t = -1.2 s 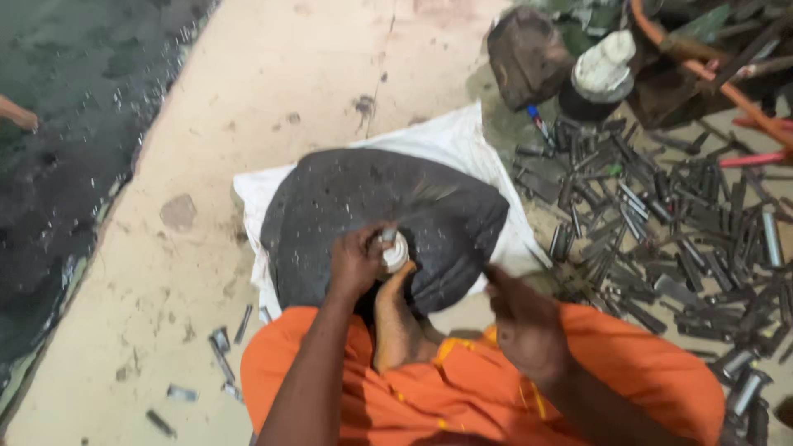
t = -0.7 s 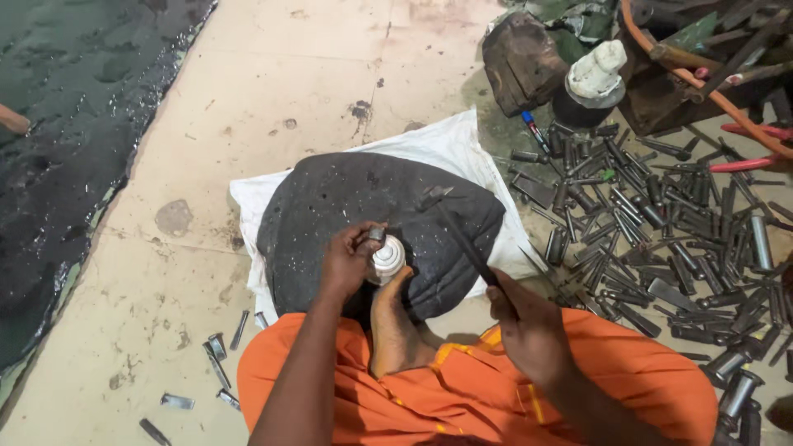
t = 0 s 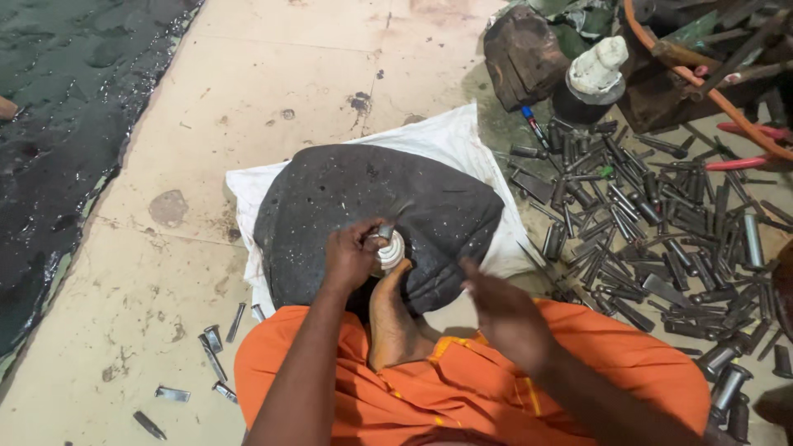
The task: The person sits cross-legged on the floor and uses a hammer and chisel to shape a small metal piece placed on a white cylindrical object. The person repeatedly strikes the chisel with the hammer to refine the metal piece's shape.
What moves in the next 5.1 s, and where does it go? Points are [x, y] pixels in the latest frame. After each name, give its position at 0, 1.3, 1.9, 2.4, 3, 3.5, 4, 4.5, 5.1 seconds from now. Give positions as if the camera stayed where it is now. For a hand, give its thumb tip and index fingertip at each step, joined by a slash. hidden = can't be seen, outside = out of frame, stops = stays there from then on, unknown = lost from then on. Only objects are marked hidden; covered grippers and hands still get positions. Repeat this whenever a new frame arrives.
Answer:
dark metal hammer: [436, 240] [367, 188] [321, 233] [434, 246] [468, 239] [415, 259] [407, 269] [470, 261] [465, 272]
small steel chisel: [384, 232] [342, 259] [331, 273] [320, 250] [366, 245] [357, 252] [360, 256] [365, 256] [371, 255]
white ridged cylindrical workpiece: [390, 251] [374, 249] [376, 264] [381, 259] stops
left hand: [386, 234]/[390, 216] [352, 245]/[347, 242] [337, 263]/[336, 260] [329, 250]/[327, 232] [370, 247]/[367, 229] [363, 253]/[367, 232] [369, 253]/[360, 236] [370, 257]/[366, 238] [376, 255]/[369, 235]
right hand: [480, 282]/[475, 259] [355, 246]/[383, 218] [371, 277]/[351, 256] [450, 286]/[453, 282] [472, 295]/[467, 261] [458, 303]/[451, 273] [461, 292]/[460, 274] [483, 308]/[480, 281] [476, 304]/[477, 283]

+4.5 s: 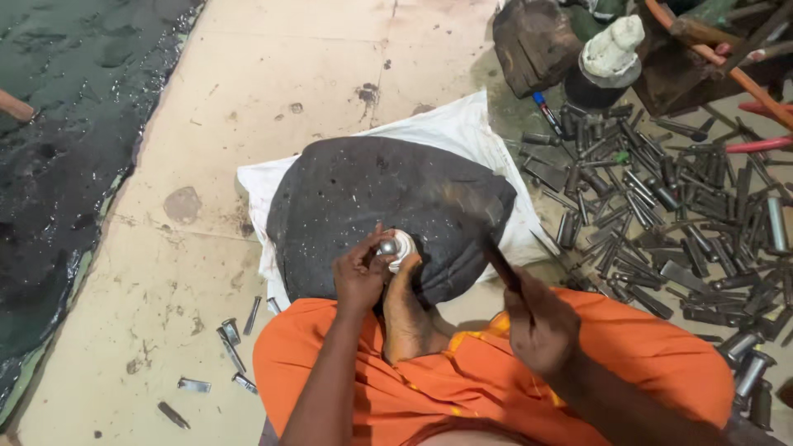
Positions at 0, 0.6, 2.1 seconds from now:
dark metal hammer: [491, 250] [488, 261] [531, 218]
right hand: [505, 297]/[501, 269] [500, 292]/[499, 272] [518, 281]/[515, 258]

